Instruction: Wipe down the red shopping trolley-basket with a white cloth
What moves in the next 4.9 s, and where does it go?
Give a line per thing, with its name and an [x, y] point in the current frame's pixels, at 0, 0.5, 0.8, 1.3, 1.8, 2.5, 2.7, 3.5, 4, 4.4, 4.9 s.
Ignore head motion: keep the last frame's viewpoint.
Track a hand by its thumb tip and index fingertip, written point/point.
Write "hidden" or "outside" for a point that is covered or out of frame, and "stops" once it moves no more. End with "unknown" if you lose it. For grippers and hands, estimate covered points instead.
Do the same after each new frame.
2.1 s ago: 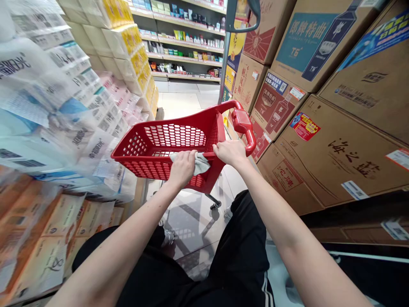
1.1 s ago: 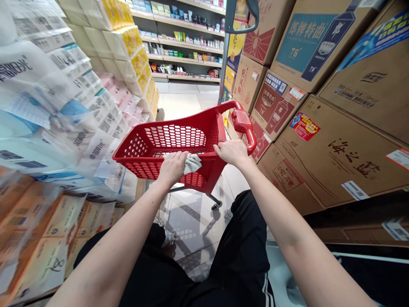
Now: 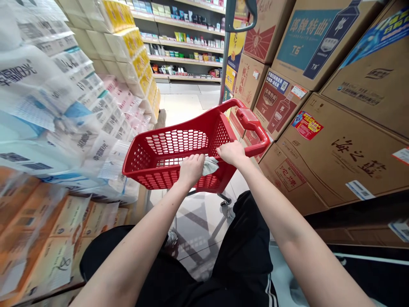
white cloth: [208, 165] [206, 173] [200, 174] [208, 169] [192, 171] [187, 175] [188, 173] [199, 173] [197, 172] [197, 173] [189, 172]
left hand: [202, 162]/[203, 162] [200, 170]/[201, 168] [193, 171]/[196, 167] [202, 166]/[205, 161] [188, 169]/[190, 165] [182, 172]/[188, 163] [183, 171]/[186, 162] [194, 169]/[198, 161] [192, 168]/[194, 162] [191, 170]/[196, 162] [191, 173]/[187, 169]

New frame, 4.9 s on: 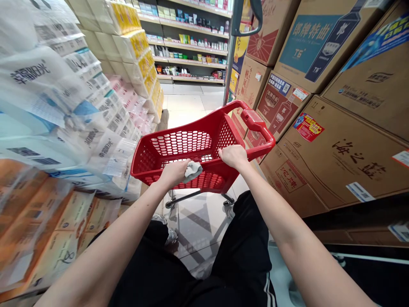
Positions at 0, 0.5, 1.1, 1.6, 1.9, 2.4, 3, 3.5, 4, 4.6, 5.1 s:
white cloth: [192, 171] [195, 165] [197, 167] [196, 166] [192, 166] [195, 167] [196, 169] [199, 168] [200, 173] [200, 179] [192, 177]
left hand: [193, 171]/[190, 167] [196, 166]/[192, 167] [201, 162]/[196, 168] [200, 163]/[193, 170] [194, 160]/[191, 166] [200, 164]/[194, 167] [198, 164]/[197, 167] [201, 165]/[198, 167] [201, 175]/[197, 169] [194, 175]/[197, 170] [188, 176]/[188, 172]
right hand: [220, 149]/[226, 155] [222, 150]/[229, 154] [224, 150]/[229, 156] [223, 150]/[228, 155] [222, 149]/[228, 155] [222, 150]/[227, 156] [211, 156]/[217, 161] [207, 158]/[213, 163] [210, 158]/[215, 162] stops

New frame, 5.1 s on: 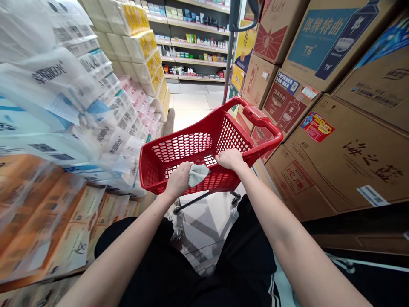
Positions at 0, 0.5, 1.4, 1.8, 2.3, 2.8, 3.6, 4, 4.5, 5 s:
white cloth: [197, 175] [191, 182] [184, 183] [188, 180] [197, 174] [202, 171] [201, 176] [201, 175] [199, 169] [203, 170]
left hand: [194, 174]/[194, 170] [187, 181]/[189, 180] [181, 181]/[180, 178] [183, 178]/[183, 175] [192, 174]/[191, 171] [198, 173]/[199, 165] [198, 174]/[202, 165] [198, 174]/[201, 168] [201, 167]/[198, 163] [200, 174]/[201, 168]

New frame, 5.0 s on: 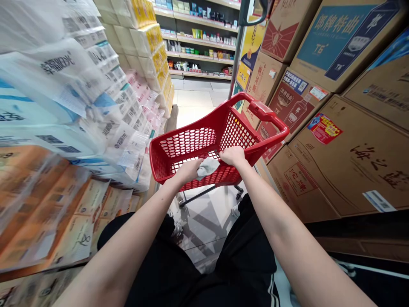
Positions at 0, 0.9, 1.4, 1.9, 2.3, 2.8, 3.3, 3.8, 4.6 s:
left hand: [204, 171]/[205, 165] [201, 166]/[203, 166] [198, 168]/[200, 163] [197, 168]/[198, 166] [198, 170]/[201, 163] [197, 169]/[200, 168] [199, 170]/[202, 168] [199, 170]/[203, 167] [199, 172]/[198, 171]

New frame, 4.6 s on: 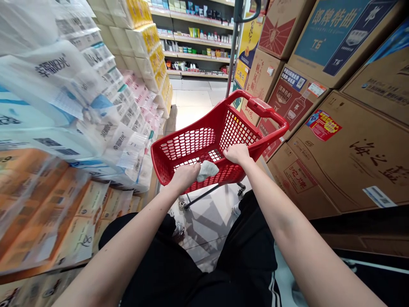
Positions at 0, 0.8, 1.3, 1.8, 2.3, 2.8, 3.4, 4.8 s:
white cloth: [207, 171] [207, 167] [201, 170] [201, 170] [197, 172] [188, 174] [192, 172] [208, 171]
left hand: [198, 171]/[197, 171] [197, 169]/[199, 168] [191, 172]/[194, 169] [191, 172]/[193, 169] [187, 175]/[191, 171] [186, 177]/[188, 173] [189, 172]/[191, 170] [204, 174]/[207, 169]
right hand: [225, 150]/[230, 154] [215, 151]/[220, 156] [212, 152]/[219, 156] [214, 151]/[219, 156] [214, 152]/[220, 156] [214, 152]/[219, 156] [217, 154]/[221, 158] [218, 154]/[221, 158]

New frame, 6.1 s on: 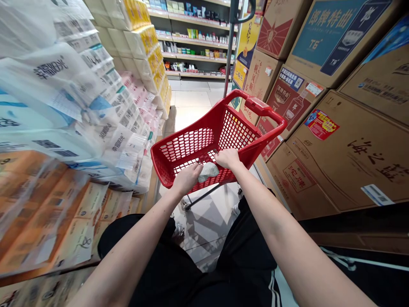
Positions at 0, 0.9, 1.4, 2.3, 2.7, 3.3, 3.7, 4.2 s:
white cloth: [208, 171] [194, 175] [194, 173] [190, 178] [185, 170] [185, 183] [192, 178] [200, 172]
left hand: [198, 172]/[202, 169] [190, 181]/[191, 174] [191, 176]/[190, 174] [185, 181]/[187, 175] [182, 175]/[183, 169] [179, 186]/[186, 174] [183, 179]/[183, 178] [192, 174]/[193, 171]

